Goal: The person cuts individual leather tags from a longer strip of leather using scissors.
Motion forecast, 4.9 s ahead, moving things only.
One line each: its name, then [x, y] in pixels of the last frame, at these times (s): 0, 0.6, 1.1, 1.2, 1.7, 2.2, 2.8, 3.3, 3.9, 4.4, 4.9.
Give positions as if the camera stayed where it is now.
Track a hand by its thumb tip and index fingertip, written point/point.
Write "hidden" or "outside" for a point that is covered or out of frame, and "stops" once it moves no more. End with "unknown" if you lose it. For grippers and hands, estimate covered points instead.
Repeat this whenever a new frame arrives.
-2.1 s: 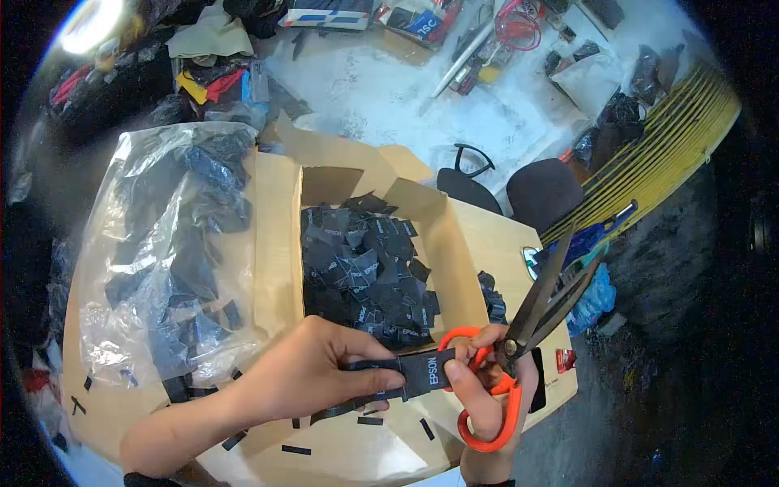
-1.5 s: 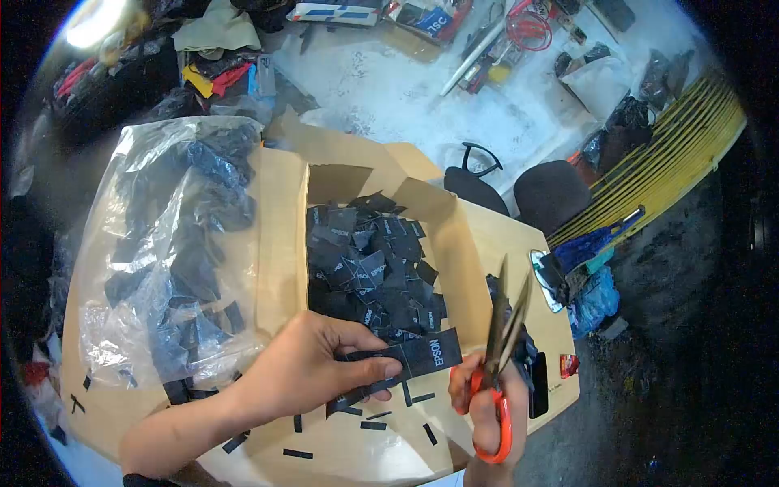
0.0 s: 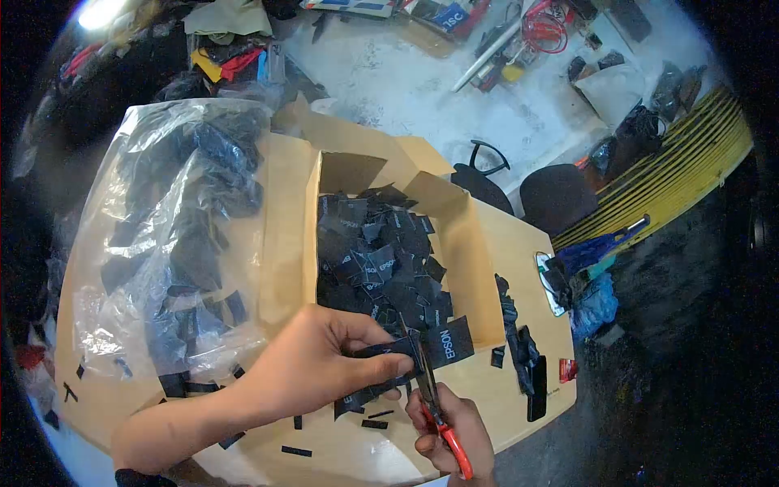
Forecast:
orange-handled scissors: [432, 402] [432, 402] [433, 402] [433, 402] [433, 401] [433, 402] [493, 378] [533, 371] [527, 362] [444, 414] [435, 417]
black leather EPSON tag strip: [389, 357] [388, 354] [388, 354] [385, 354] [383, 353] [382, 353] [390, 364] [416, 381] [415, 353] [393, 339] [398, 335]
left hand: [405, 367]/[394, 367] [402, 367]/[389, 367] [404, 367]/[391, 367] [403, 368]/[392, 368] [401, 366]/[388, 368] [402, 367]/[390, 367] [400, 363]/[406, 365] [415, 410]/[409, 402] [418, 370]/[413, 377] [407, 356]/[401, 359] [405, 356]/[393, 365]
right hand: [408, 448]/[416, 411] [397, 435]/[419, 411] [397, 432]/[422, 411] [397, 432]/[423, 412] [394, 426]/[422, 413] [393, 423]/[422, 412] [487, 415]/[464, 382] [470, 379]/[501, 359] [482, 377]/[500, 355] [404, 440]/[423, 407] [397, 446]/[413, 409]

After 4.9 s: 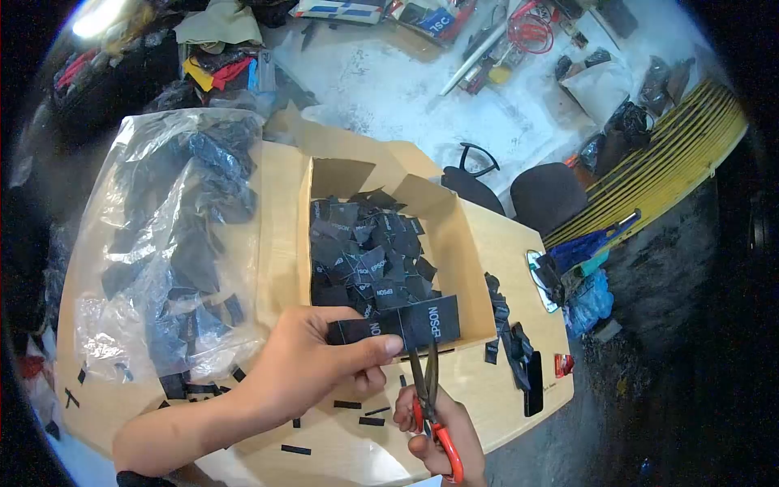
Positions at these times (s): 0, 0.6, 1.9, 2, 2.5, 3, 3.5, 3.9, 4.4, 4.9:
orange-handled scissors: [428, 409] [418, 390] [417, 387] [417, 387] [416, 386] [417, 386] [415, 386] [417, 385] [416, 386] [493, 375]
black leather EPSON tag strip: [387, 328] [377, 332] [372, 332] [372, 332] [371, 331] [366, 332] [362, 333] [363, 333] [363, 331] [390, 382]
left hand: [395, 347]/[384, 357] [401, 350]/[386, 358] [397, 347]/[383, 357] [397, 347]/[382, 357] [397, 348]/[381, 358] [396, 347]/[384, 359] [396, 347]/[383, 357] [393, 348]/[381, 357] [393, 346]/[379, 354] [405, 398]/[399, 387]
right hand: [392, 438]/[407, 402] [380, 431]/[397, 389] [377, 422]/[395, 387] [375, 420]/[395, 387] [374, 418]/[398, 395] [374, 415]/[400, 398] [374, 411]/[403, 399] [375, 409]/[405, 399] [381, 400]/[399, 394] [445, 408]/[460, 373]

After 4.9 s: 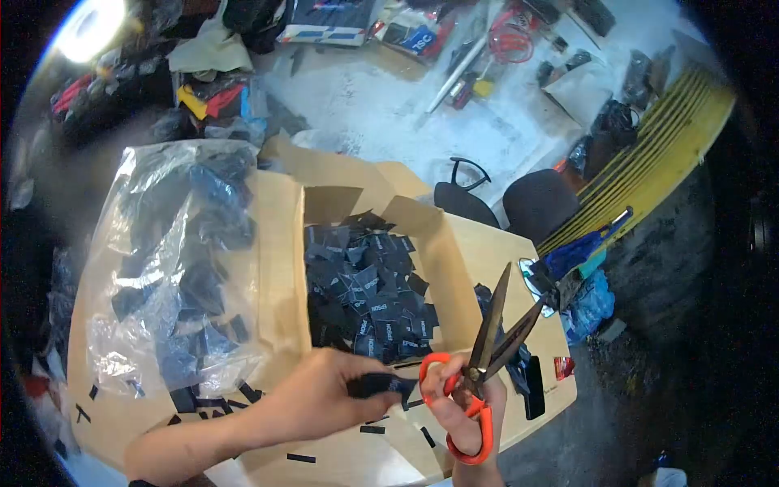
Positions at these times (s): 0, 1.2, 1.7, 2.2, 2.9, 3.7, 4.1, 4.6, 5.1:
orange-handled scissors: [473, 375] [490, 379] [487, 385] [477, 383] [423, 433] [424, 428] stops
black leather EPSON tag strip: [381, 386] [415, 382] [406, 375] [399, 375] [396, 388] stops
left hand: [395, 400]/[390, 391] [402, 408]/[392, 390] [422, 402]/[422, 382] [413, 396]/[410, 386] [413, 407]/[410, 399] stops
right hand: [430, 406]/[444, 375] [435, 398]/[456, 364] [432, 394]/[451, 375] [428, 395]/[442, 374] [383, 471]/[395, 423] [379, 463]/[398, 421] [379, 459]/[399, 423] [378, 450]/[400, 423] [377, 448]/[400, 425]

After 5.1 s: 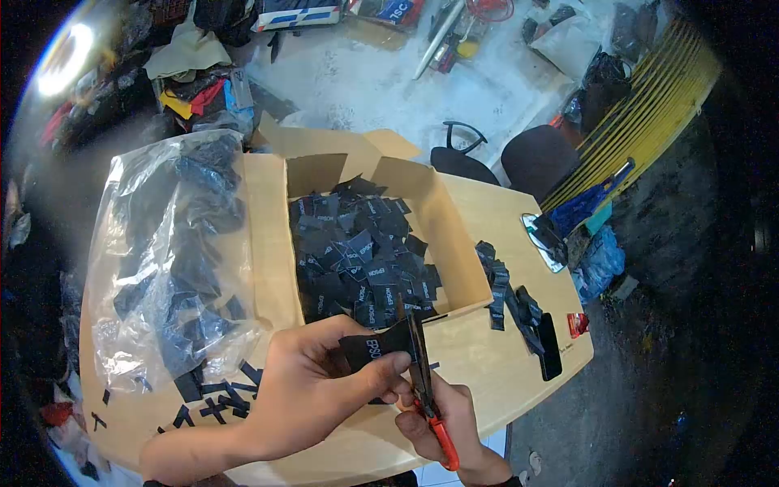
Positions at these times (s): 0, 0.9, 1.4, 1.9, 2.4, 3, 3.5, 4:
orange-handled scissors: [424, 390] [423, 388] [426, 396] [435, 419] [438, 423] [551, 389] [562, 406] [564, 409]
black leather EPSON tag strip: [376, 346] [376, 346] [386, 358] [403, 378] [407, 381] hidden hidden hidden
left hand: [404, 362]/[397, 358] [404, 363]/[394, 357] [410, 375]/[403, 370] [422, 393]/[415, 391] [425, 398]/[416, 396] [362, 274]/[369, 247] [518, 305]/[524, 300] [506, 323]/[507, 323]
right hand: [377, 418]/[401, 392] [379, 413]/[400, 392] [387, 418]/[407, 401] [418, 423]/[417, 417] [435, 422]/[421, 420] [570, 395]/[524, 392] [572, 407]/[542, 407] [575, 410]/[546, 412]

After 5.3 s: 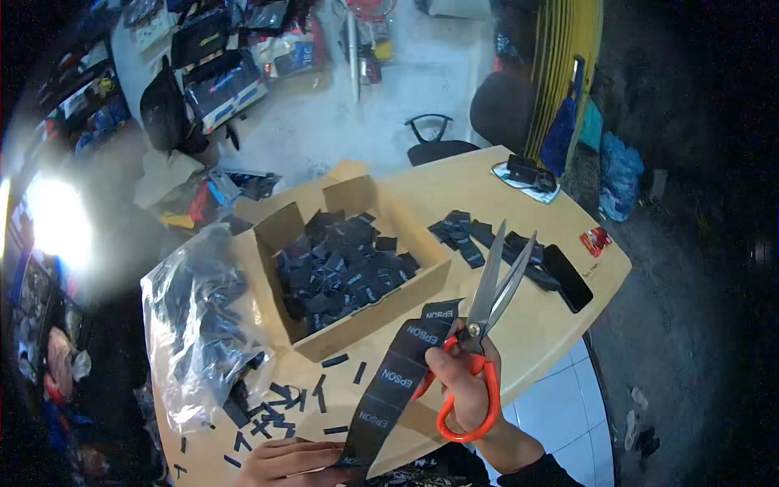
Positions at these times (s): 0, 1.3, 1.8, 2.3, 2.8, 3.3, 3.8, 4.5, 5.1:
orange-handled scissors: [471, 335] [416, 387] [412, 387] [419, 375] [399, 421] [391, 417] [396, 417] [405, 424] [395, 423]
long black leather EPSON tag strip: [392, 380] [372, 398] [368, 401] [367, 391] [357, 397] [353, 401] [353, 403] stops
left hand: outside/[347, 473] [356, 431]/[349, 410] [355, 412]/[341, 393] [357, 395]/[358, 397] [342, 395]/[338, 405] [332, 399]/[326, 407] [332, 401]/[326, 408] stops
right hand: [435, 347]/[445, 341] [364, 415]/[369, 378] [364, 401]/[371, 372] [381, 398]/[388, 364] [381, 458]/[388, 414] [374, 463]/[379, 413] [372, 429]/[382, 421] [381, 430]/[385, 429] [375, 424]/[385, 425]

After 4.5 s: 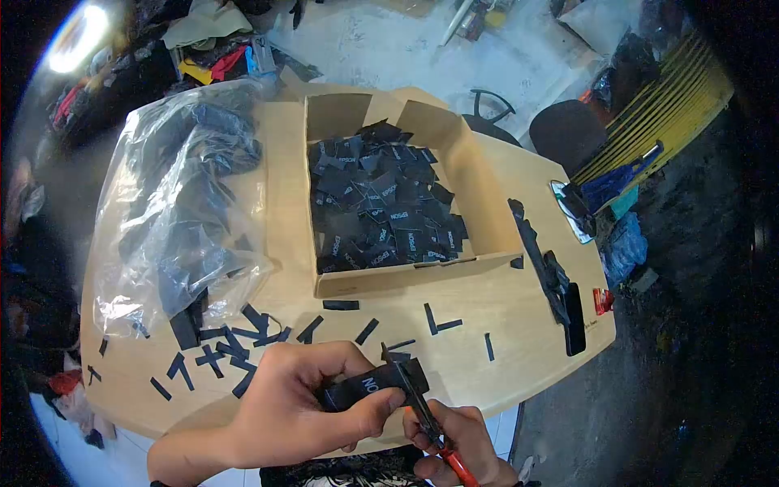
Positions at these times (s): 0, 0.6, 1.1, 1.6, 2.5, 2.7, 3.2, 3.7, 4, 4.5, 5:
orange-handled scissors: [432, 426] [430, 426] [428, 424] [427, 423] [546, 319] [547, 256] [532, 206] [471, 334] [454, 323] [453, 338] [442, 314]
long black leather EPSON tag strip: [369, 385] [367, 383] [370, 382] [373, 374] [421, 338] [411, 266] [409, 214] [398, 219] [384, 209] [400, 215] [400, 231]
left hand: [386, 404]/[365, 405] [384, 401]/[366, 402] [392, 401]/[371, 402] [399, 390]/[381, 396] [419, 359]/[405, 334] [417, 288]/[412, 288] [413, 231]/[411, 241] [403, 227]/[402, 244] [402, 211]/[406, 227] [409, 225]/[416, 219] [409, 237]/[401, 241]
right hand: [404, 428]/[397, 422] [410, 425]/[405, 420] [397, 450]/[409, 419] [403, 434]/[413, 415] [476, 345]/[496, 328] [486, 263]/[508, 242] [484, 207]/[502, 190] [474, 336]/[455, 325] [457, 311]/[425, 323] [433, 350]/[422, 334] [412, 345]/[421, 321]

